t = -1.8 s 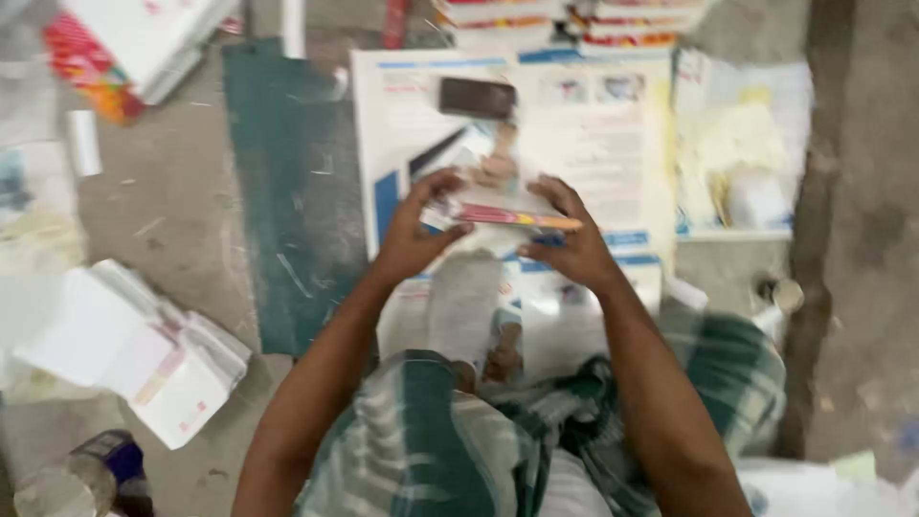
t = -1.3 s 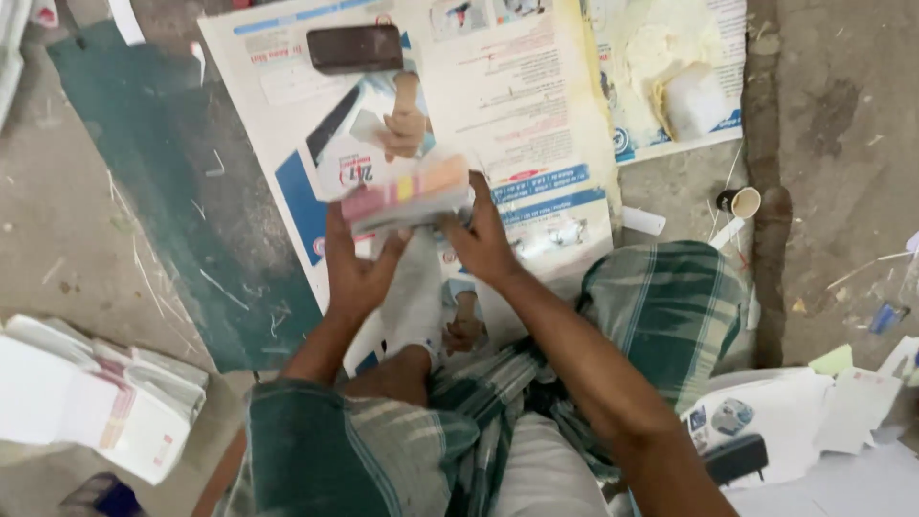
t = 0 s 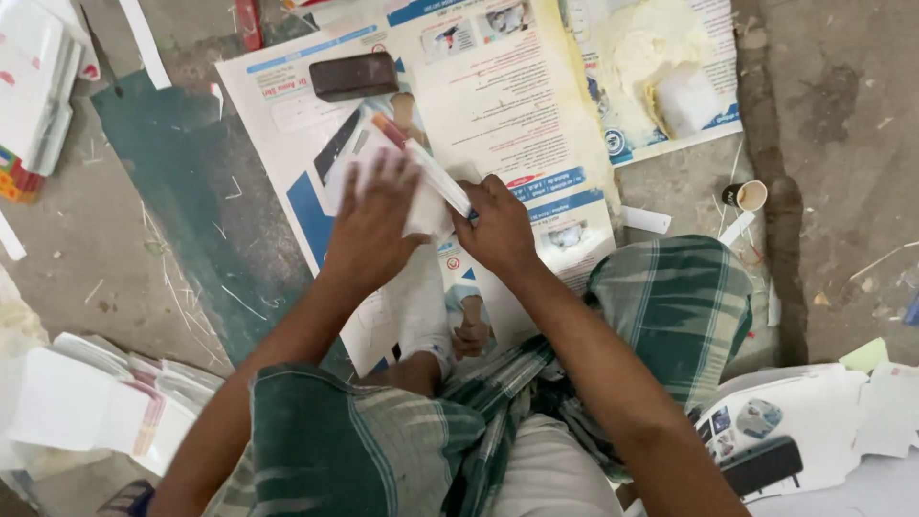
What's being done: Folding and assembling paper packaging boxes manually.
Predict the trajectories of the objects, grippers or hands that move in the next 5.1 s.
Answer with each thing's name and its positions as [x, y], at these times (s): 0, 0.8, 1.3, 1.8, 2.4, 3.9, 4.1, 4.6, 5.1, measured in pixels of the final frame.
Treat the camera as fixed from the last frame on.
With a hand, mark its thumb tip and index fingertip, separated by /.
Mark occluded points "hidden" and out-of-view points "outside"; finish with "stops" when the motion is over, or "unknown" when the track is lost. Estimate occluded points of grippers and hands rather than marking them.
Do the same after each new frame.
dark rectangular pressing block: [353, 76] [353, 76] [377, 101] [494, 113] [523, 112] [404, 142] [396, 111] [488, 149] [451, 152]
left hand: [430, 238]/[411, 166] [484, 267]/[462, 169] [491, 194]/[492, 146] [455, 170]/[463, 131] [488, 216]/[472, 145] [527, 282]/[510, 190] [531, 281]/[505, 189] [500, 229]/[465, 133] [550, 289]/[545, 213]
right hand: [455, 210]/[460, 182] [533, 51]/[528, 30] [417, 105]/[371, 65] [508, 120]/[512, 83] [527, 129]/[524, 89] [428, 173]/[403, 151] [416, 134]/[397, 99] [492, 166]/[494, 130] [474, 182]/[438, 181]

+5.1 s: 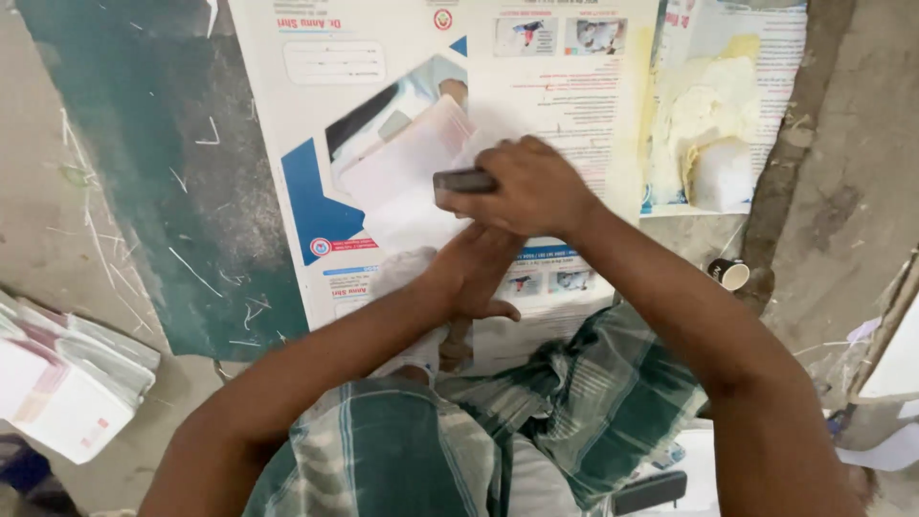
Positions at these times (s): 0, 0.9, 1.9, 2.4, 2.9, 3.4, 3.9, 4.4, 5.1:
stack of printed paper box blanks: [414, 175] [415, 180] [474, 155] [475, 182] [429, 186] [488, 217] [491, 221] [515, 193] [507, 226]
dark rectangular pressing block: [471, 181] [469, 72] stops
left hand: [515, 326]/[523, 244] [492, 245]/[487, 184] [436, 237]/[395, 164] [424, 247]/[397, 193] [387, 199]/[416, 191] [451, 229]/[451, 213] [465, 250]/[457, 208] [472, 215]/[467, 186] [468, 227]/[461, 195]
right hand: [474, 208]/[441, 202] [511, 206]/[519, 168] [485, 232]/[495, 179] [595, 160]/[602, 99] unknown

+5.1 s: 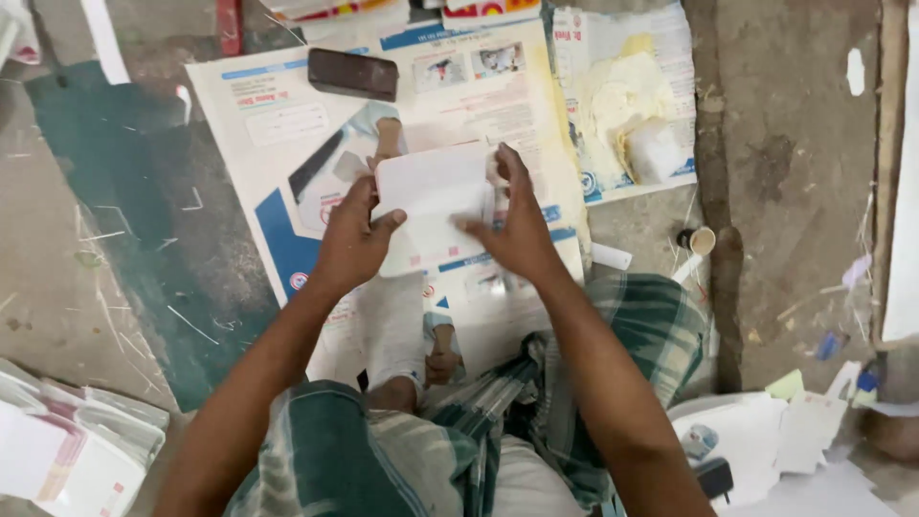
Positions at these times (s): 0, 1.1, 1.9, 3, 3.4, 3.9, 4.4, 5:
stack of printed paper box blanks: [435, 205] [413, 175] [408, 174] [408, 177] [430, 189] [438, 174] stops
white glue applicator pad: [652, 149] [652, 149] [652, 149] [652, 149] [652, 149] [652, 149] [650, 176] [572, 179]
left hand: [399, 212]/[389, 185] [391, 196]/[372, 172] [398, 241]/[410, 194] [378, 241]/[410, 201] [385, 259]/[427, 204] [400, 250]/[446, 205] [439, 242]/[439, 208] [449, 236]/[444, 179]
right hand: [455, 232]/[476, 176] [461, 201]/[461, 192] [447, 205]/[461, 194] [483, 193]/[483, 203] [496, 207]/[497, 217] [588, 185]/[606, 175] [626, 191]/[652, 169] [558, 206]/[578, 167]

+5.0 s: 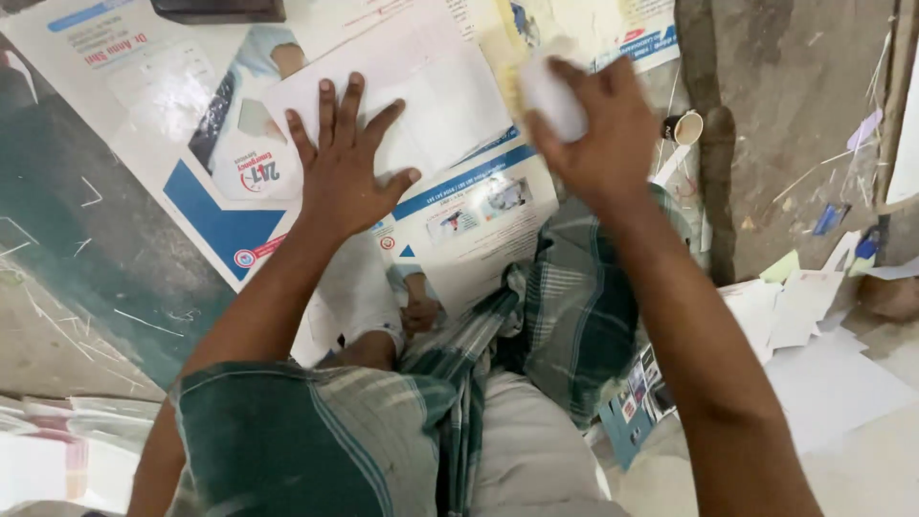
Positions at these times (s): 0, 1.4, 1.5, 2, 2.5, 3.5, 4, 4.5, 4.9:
white glue applicator pad: [550, 98] [492, 117] [419, 117] [481, 71] [460, 77] [495, 109] [523, 82] [591, 42] [624, 46]
left hand: [416, 180]/[395, 110] [414, 189]/[380, 88] [418, 189]/[382, 89] [413, 191]/[376, 89] [412, 184]/[372, 81] [414, 197]/[379, 81] [412, 200]/[372, 84] [402, 197]/[346, 72] [375, 109]/[345, 50]
right hand: [538, 125]/[556, 70] [488, 138]/[505, 86] [449, 143]/[466, 87] [489, 107]/[507, 56] [468, 108]/[482, 56] [505, 128]/[525, 85] [499, 112]/[529, 57] [558, 70]/[596, 13] [490, 155]/[498, 123]

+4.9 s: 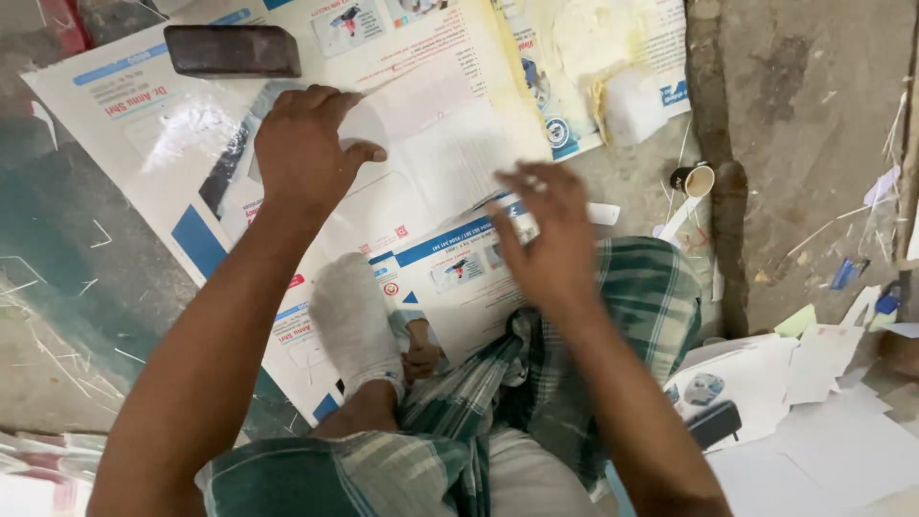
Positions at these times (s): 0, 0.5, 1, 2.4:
stack of printed paper box blanks: [409, 161] [409, 161] [409, 161] [402, 138]
left hand: [381, 154]/[351, 98] [382, 154]/[354, 96] [384, 153]/[354, 104] [400, 177]/[404, 145]
right hand: [495, 203]/[504, 171] [417, 242]/[413, 217] [415, 243]/[413, 218] [427, 213]/[440, 197]

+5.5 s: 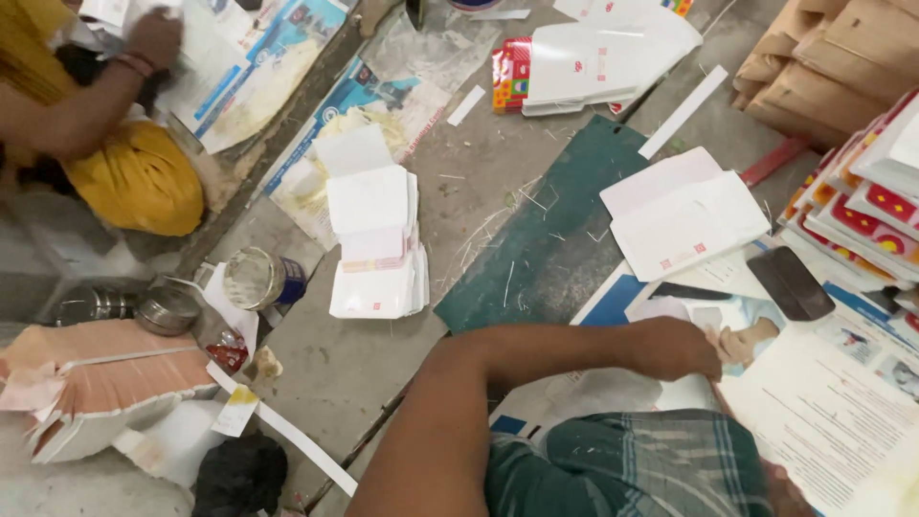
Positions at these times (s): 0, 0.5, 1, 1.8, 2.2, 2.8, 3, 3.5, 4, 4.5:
stack of printed paper box blanks: [696, 399] [688, 454] [728, 440] [731, 449] [720, 453] [722, 443] [716, 448] [717, 452] [723, 445] [718, 437]
left hand: [697, 369]/[712, 376] [686, 405]/[704, 400] [711, 414]/[736, 411] [727, 426]/[750, 415] [705, 414]/[734, 410] [712, 419]/[731, 407] [720, 419]/[737, 415] [704, 410]/[728, 406] stops

